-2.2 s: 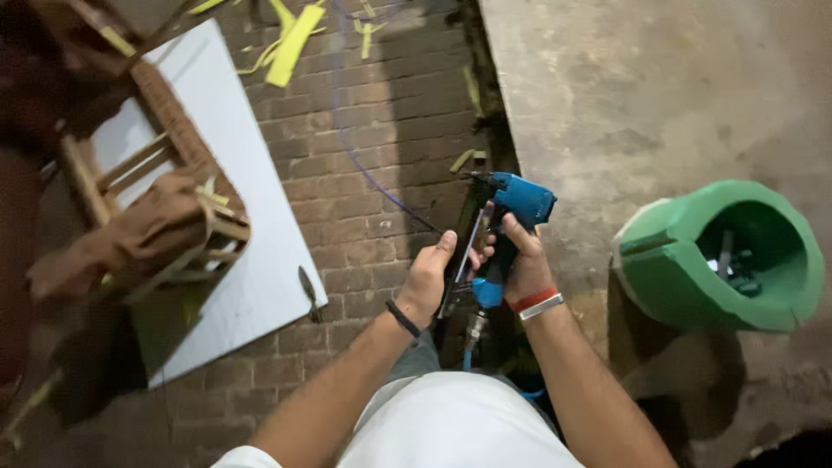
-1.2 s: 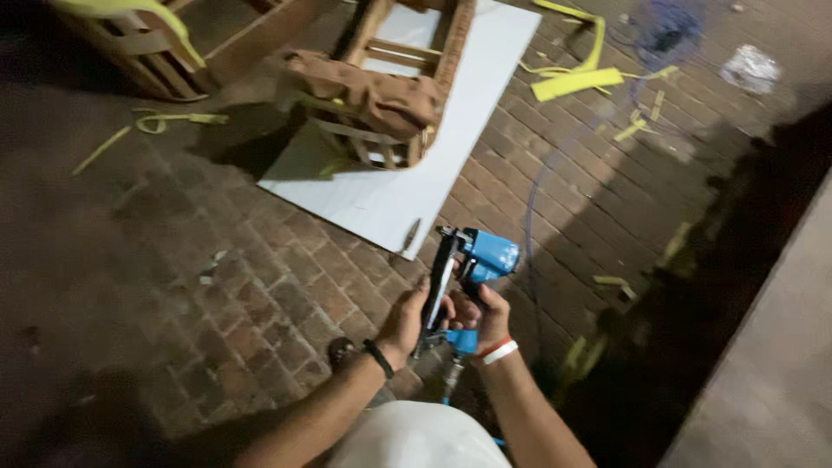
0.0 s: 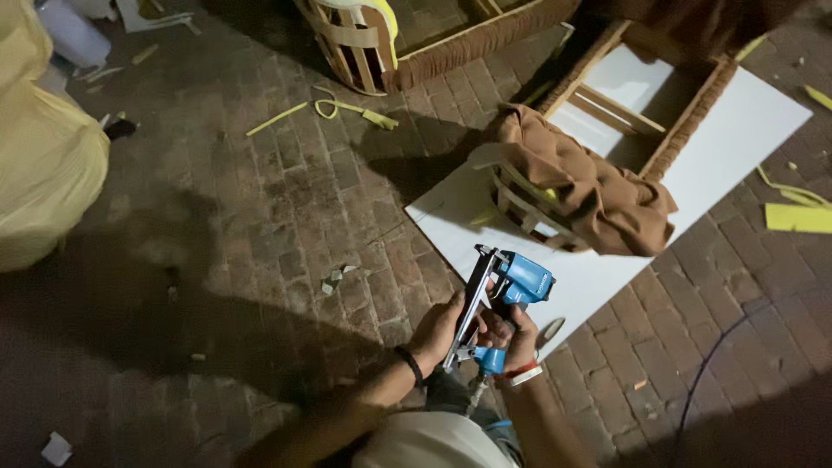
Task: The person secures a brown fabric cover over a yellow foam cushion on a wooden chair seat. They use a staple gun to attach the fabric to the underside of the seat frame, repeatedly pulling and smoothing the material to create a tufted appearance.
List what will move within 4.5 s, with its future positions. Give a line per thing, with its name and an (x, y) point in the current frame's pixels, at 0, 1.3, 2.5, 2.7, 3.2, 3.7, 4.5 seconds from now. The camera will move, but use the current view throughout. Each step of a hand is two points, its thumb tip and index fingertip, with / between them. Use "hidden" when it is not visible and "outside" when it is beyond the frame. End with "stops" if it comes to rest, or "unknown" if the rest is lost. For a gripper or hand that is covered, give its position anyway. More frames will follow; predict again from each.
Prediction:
blue pneumatic staple gun: (502, 299) (506, 265) (492, 232) (493, 224) (491, 221) (495, 218) (528, 258)
left hand: (458, 289)/(479, 325) (371, 300)/(370, 300) (480, 239)/(480, 233) (505, 220)/(509, 206) (505, 222)/(511, 213) (509, 219)/(516, 214) (506, 234)/(505, 232)
right hand: (519, 307)/(488, 288) (480, 265)/(487, 280) (488, 246)/(498, 225) (489, 234)/(502, 217) (488, 232)/(501, 216) (491, 233)/(505, 218) (522, 271)/(539, 256)

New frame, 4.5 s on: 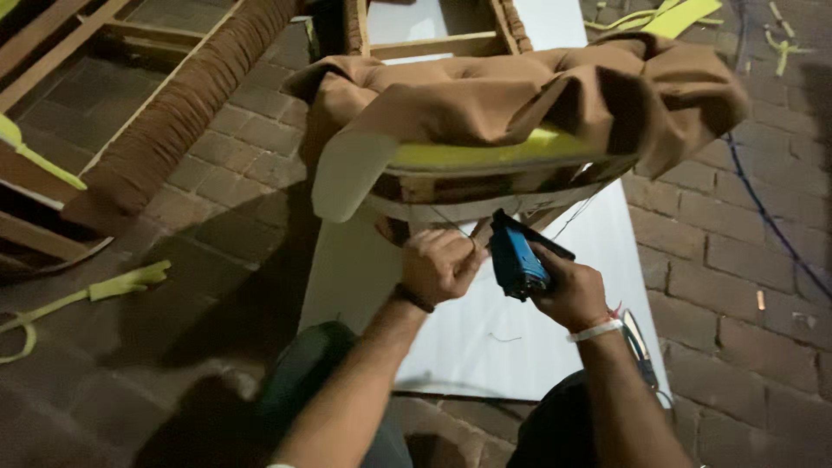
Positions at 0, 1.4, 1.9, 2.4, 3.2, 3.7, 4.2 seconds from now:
blue pneumatic staple gun: (523, 257) (596, 326) (596, 326) (596, 326) (596, 326) (596, 326) hidden
brown tufted fabric cover: (520, 101) (523, 136) (521, 143) (516, 142) (513, 125) (512, 124) (518, 127)
left hand: (477, 250)/(469, 251) (515, 115)/(524, 105) (521, 147)/(555, 130) (537, 156)/(550, 148) (446, 187)/(439, 198) (545, 155)/(557, 109) (523, 167)/(566, 115)
right hand: (529, 283)/(532, 242) (533, 203)/(525, 197) (565, 159)/(568, 150) (600, 152)/(592, 148) (555, 213)/(550, 196) (540, 234)/(539, 216) (625, 191)/(629, 185)

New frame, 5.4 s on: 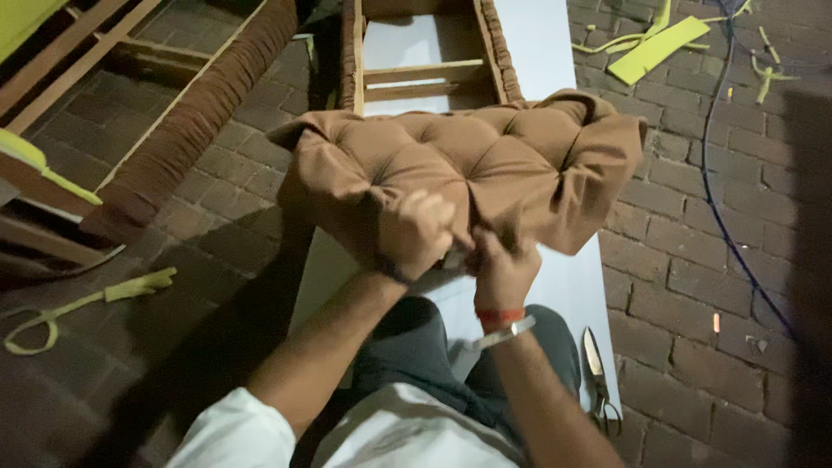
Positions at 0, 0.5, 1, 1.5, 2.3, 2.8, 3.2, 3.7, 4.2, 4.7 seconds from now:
brown tufted fabric cover: (462, 172) (464, 189) (466, 186) (466, 185) (467, 181) (471, 180) (473, 187) (473, 186) (468, 195) (472, 184)
left hand: (439, 218)/(434, 224) (439, 278)/(441, 278) (483, 213)/(513, 180) (481, 259)/(498, 250) (500, 243)/(514, 204) (494, 256)/(522, 217) (481, 228)/(513, 209) (430, 248)/(442, 229) (453, 234)/(479, 214) (496, 244)/(509, 239)
right hand: (484, 229)/(485, 234) (476, 271)/(480, 271) (485, 288)/(487, 286) (486, 288)/(491, 267) (582, 207)/(565, 192) (533, 253)/(515, 238) (463, 300)/(478, 267) (496, 276)/(491, 251) (500, 299)/(497, 282) (507, 243)/(488, 248)

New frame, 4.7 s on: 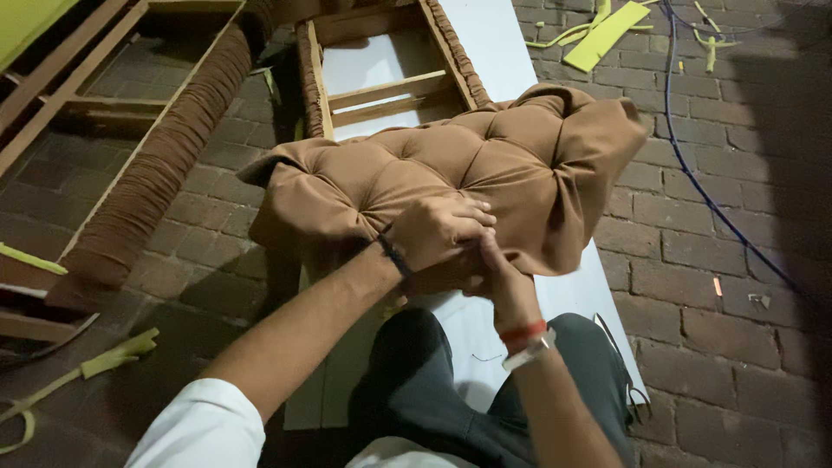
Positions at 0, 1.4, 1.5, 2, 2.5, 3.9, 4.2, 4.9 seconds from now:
blue pneumatic staple gun: hidden hidden hidden hidden hidden (506, 293) (503, 294) (591, 345)
brown tufted fabric cover: (445, 185) (460, 189) (464, 183) (461, 181) (474, 180) (472, 172) stops
left hand: (477, 238)/(489, 231) (466, 259)/(462, 170) (469, 258)/(461, 167) (457, 252)/(458, 165) (463, 251)/(472, 175) (449, 227)/(472, 189) (449, 227)/(472, 188) (468, 249)/(468, 190)
right hand: (488, 236)/(471, 245) (459, 267)/(453, 263) (454, 261)/(451, 251) (437, 252)/(433, 254) (513, 273)/(509, 272) (507, 314)/(506, 272) (503, 315)/(507, 278) (560, 336)/(576, 324)

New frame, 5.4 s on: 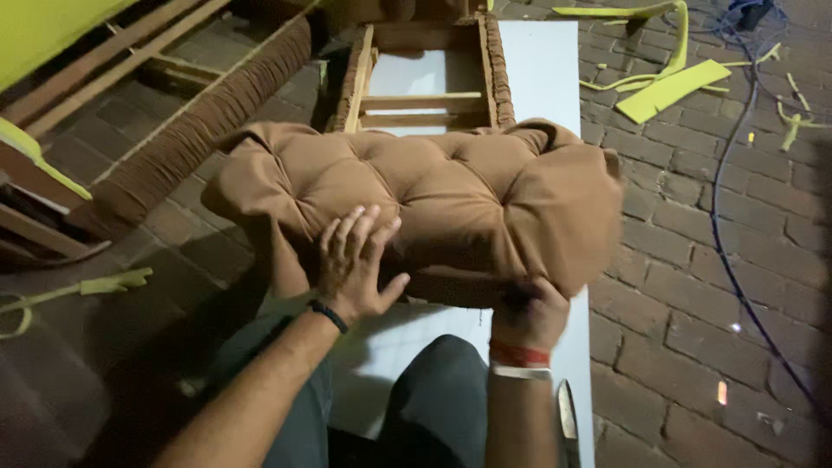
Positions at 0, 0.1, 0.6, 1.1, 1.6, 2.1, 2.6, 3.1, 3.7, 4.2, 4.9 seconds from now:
blue pneumatic staple gun: hidden hidden hidden hidden hidden outside outside outside outside outside (549, 445)
brown tufted fabric cover: (416, 205) (425, 209) (411, 206) (431, 218) (427, 215) (421, 210) (423, 209) (428, 210) (425, 209) stops
left hand: (409, 273)/(397, 219) (405, 275)/(395, 221) (507, 213)/(530, 202) (537, 235)/(542, 229) (528, 237)/(551, 230) (532, 255)/(568, 210) (517, 270)/(548, 263) (531, 250)/(547, 226) (520, 276)/(529, 185) (516, 273)/(512, 226) (509, 271)/(503, 230)
right hand: (542, 269)/(529, 243) (548, 272)/(542, 243) (543, 246)/(538, 219) (576, 284)/(583, 260) (556, 292)/(586, 269) (528, 309)/(554, 282) (527, 308)/(537, 291) (533, 297)/(546, 285) (508, 282)/(515, 273) (509, 274)/(512, 267) (513, 443)/(531, 430)

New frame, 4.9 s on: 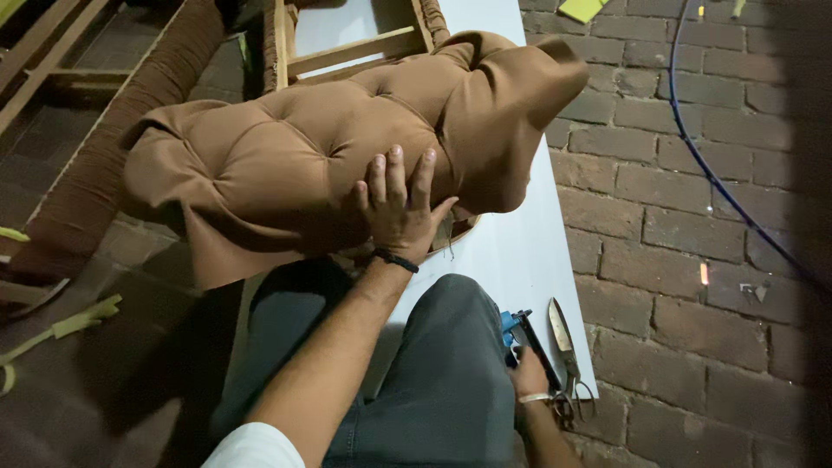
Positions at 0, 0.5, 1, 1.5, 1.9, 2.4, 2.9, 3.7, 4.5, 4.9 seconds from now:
blue pneumatic staple gun: (525, 344) (529, 266) (485, 242) (510, 244) (319, 1) (238, 58) (304, 75) (416, 77) (348, 74) (348, 74)
brown tufted fabric cover: (351, 156) (353, 155) (355, 155) (353, 153) (339, 158) (326, 142) (334, 145) (319, 137) (310, 154) (343, 159)
left hand: (454, 196)/(431, 155) (453, 197)/(432, 155) (451, 194)/(431, 158) (455, 197)/(434, 158) (461, 195)/(448, 145) (219, 229)/(171, 177) (300, 245)/(226, 183) (237, 147)/(239, 133) (200, 232)/(222, 210) (314, 166)/(339, 158)
right hand: (501, 354)/(516, 339) (503, 287)/(513, 277) (470, 259)/(478, 262) (488, 259)/(501, 256) (442, 118)/(437, 40) (353, 137)/(367, 93) (424, 140)/(416, 93) (465, 124)/(477, 68) (339, 230)/(347, 221) (325, 201)/(316, 195)

